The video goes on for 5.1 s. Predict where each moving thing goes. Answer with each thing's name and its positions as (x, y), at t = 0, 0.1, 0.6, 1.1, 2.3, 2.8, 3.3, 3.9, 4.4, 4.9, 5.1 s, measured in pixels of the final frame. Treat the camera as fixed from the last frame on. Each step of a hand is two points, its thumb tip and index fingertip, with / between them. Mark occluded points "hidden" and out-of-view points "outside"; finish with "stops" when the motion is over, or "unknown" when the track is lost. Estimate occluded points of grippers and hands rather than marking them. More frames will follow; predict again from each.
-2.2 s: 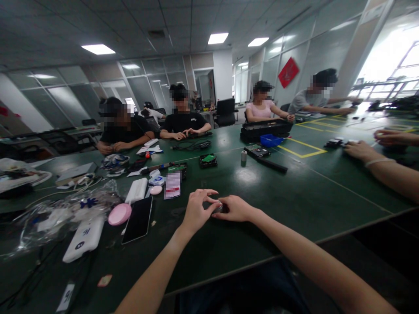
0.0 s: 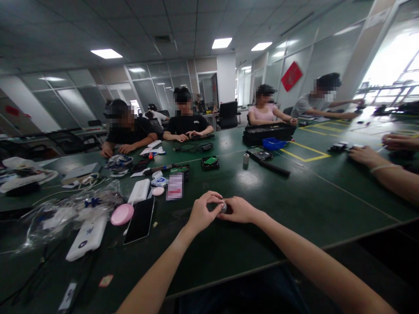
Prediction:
left hand: (223, 205)/(222, 199) (223, 205)/(223, 199) (221, 200)/(216, 196) (204, 214)/(201, 207) (224, 204)/(218, 199) (225, 206)/(222, 200) (218, 198)/(216, 198) (202, 213)/(197, 208) (209, 201)/(202, 201) (220, 205)/(215, 205) (220, 205)/(217, 202)

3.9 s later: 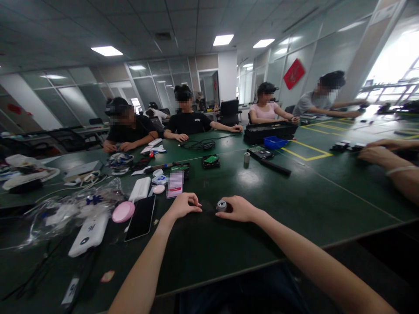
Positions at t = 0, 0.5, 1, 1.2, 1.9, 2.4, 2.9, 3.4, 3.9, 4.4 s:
left hand: (203, 211)/(198, 206) (209, 199)/(203, 200) (221, 204)/(215, 203) (221, 203)/(217, 201) (226, 217)/(220, 195) (227, 219)/(223, 204) stops
right hand: (218, 216)/(221, 209) (218, 216)/(222, 210) (218, 216)/(222, 209) (218, 216)/(221, 209) (226, 205)/(222, 190) (221, 206)/(217, 192) (237, 202)/(236, 196) (246, 208)/(239, 198) (228, 195)/(231, 193) (222, 203)/(222, 203)

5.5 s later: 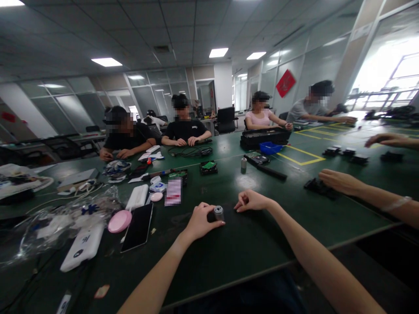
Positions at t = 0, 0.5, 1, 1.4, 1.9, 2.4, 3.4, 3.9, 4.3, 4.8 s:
right hand: (240, 212)/(245, 205) (236, 207)/(244, 201) (221, 207)/(230, 208) (218, 209)/(227, 212) (218, 210)/(227, 214) (226, 198)/(237, 202) (228, 199)/(237, 200) (220, 210)/(226, 213) (220, 210)/(224, 213) (222, 205)/(230, 208)

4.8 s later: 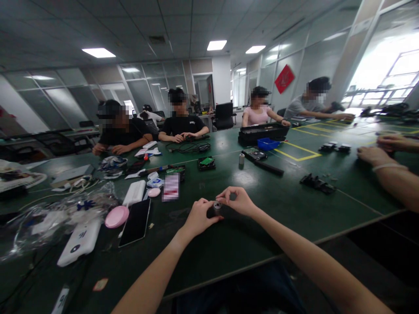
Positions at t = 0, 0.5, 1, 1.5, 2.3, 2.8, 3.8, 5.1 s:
right hand: (220, 200)/(228, 203) (232, 207)/(239, 203) (229, 200)/(238, 199) (220, 204)/(229, 205) (219, 207)/(227, 208) (226, 196)/(236, 198) (232, 202)/(238, 200) (220, 205)/(224, 205)

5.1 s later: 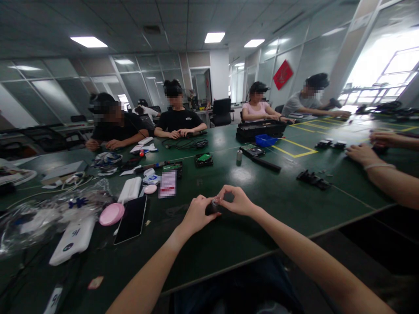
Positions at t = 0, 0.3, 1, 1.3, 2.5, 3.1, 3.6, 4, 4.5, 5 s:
right hand: (218, 202)/(221, 201) (217, 203)/(219, 200) (230, 203)/(232, 199) (231, 202)/(233, 198) (221, 200)/(221, 201) (219, 202)/(219, 202) (219, 200)/(226, 204) (218, 200)/(231, 204) (218, 201)/(231, 204) (220, 197)/(233, 202)

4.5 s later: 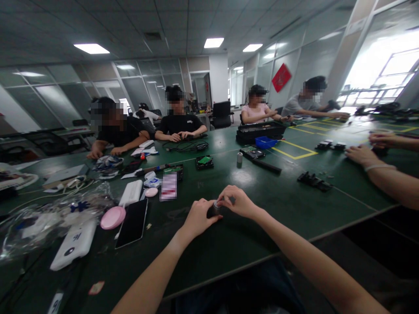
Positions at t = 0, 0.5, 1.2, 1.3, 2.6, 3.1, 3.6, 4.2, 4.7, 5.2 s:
left hand: (221, 217)/(220, 205) (221, 217)/(220, 205) (221, 217)/(219, 202) (221, 215)/(215, 194) (223, 212)/(218, 205) stops
right hand: (219, 203)/(232, 207) (221, 200)/(234, 204) (233, 203)/(232, 201) (233, 204)/(230, 197) (219, 203)/(217, 200) (220, 199)/(216, 198) (219, 200)/(215, 199) (219, 210)/(212, 206) (217, 203)/(213, 201) (225, 193)/(226, 193)

